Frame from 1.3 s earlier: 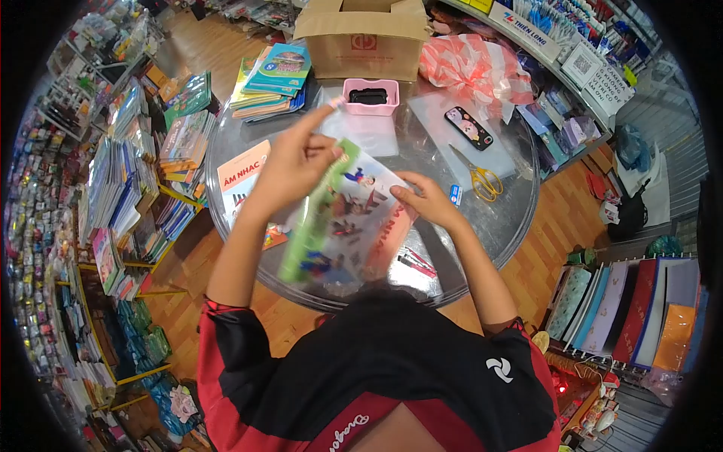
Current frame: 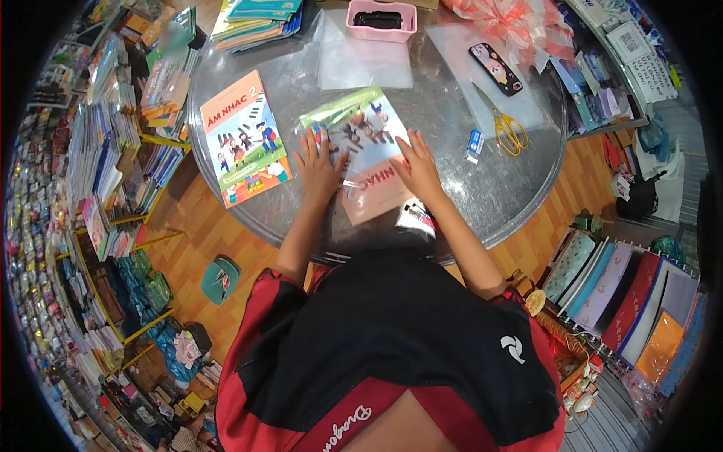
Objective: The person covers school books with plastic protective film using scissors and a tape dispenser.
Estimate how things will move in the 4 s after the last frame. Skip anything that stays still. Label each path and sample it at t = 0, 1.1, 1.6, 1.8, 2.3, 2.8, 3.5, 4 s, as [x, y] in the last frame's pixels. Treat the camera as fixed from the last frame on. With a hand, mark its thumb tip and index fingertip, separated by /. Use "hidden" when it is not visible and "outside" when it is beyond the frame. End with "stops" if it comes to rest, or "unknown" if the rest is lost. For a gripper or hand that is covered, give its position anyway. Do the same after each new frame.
Âm Nhạc 2 music book with clear plastic cover: [359, 155] [355, 144] [349, 151] [350, 151] [347, 154] [347, 161] stops
left hand: [346, 155]/[324, 137] [332, 162]/[315, 146] [324, 185]/[306, 164] [357, 238]/[352, 224] [341, 216]/[339, 206] [340, 222]/[333, 210] [327, 222]/[331, 212] [330, 218]/[333, 207]
right hand: [394, 162]/[399, 138] [386, 192]/[376, 198] [379, 199]/[372, 197] [375, 203]/[368, 197] [375, 217]/[369, 223] [352, 129]/[354, 106] [339, 144]/[340, 128] [385, 207]/[374, 205]

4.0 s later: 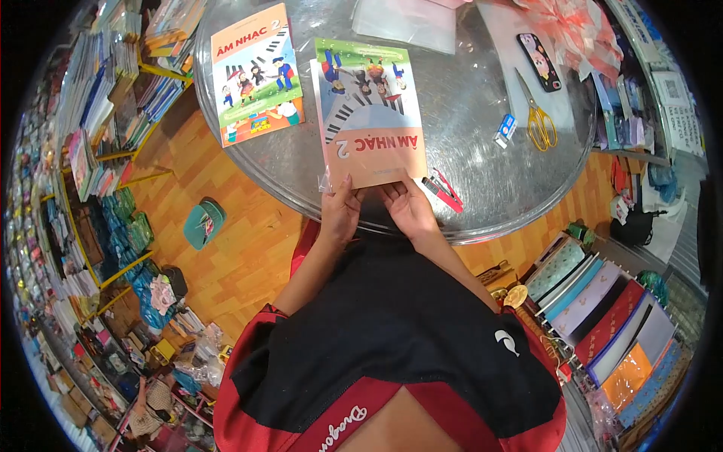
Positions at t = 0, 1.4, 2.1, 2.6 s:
Âm Nhạc 2 music book with clear plastic cover: [368, 113] [379, 113] [382, 111] [387, 111]
red and black stapler: [444, 191] [403, 206] [401, 198] [401, 195]
left hand: [345, 173]/[349, 161] [372, 177]/[380, 173] [378, 176]/[388, 177] [385, 176]/[391, 175]
right hand: [405, 171]/[392, 167] [418, 183]/[393, 184] [418, 174]/[394, 173] [415, 168]/[393, 171]

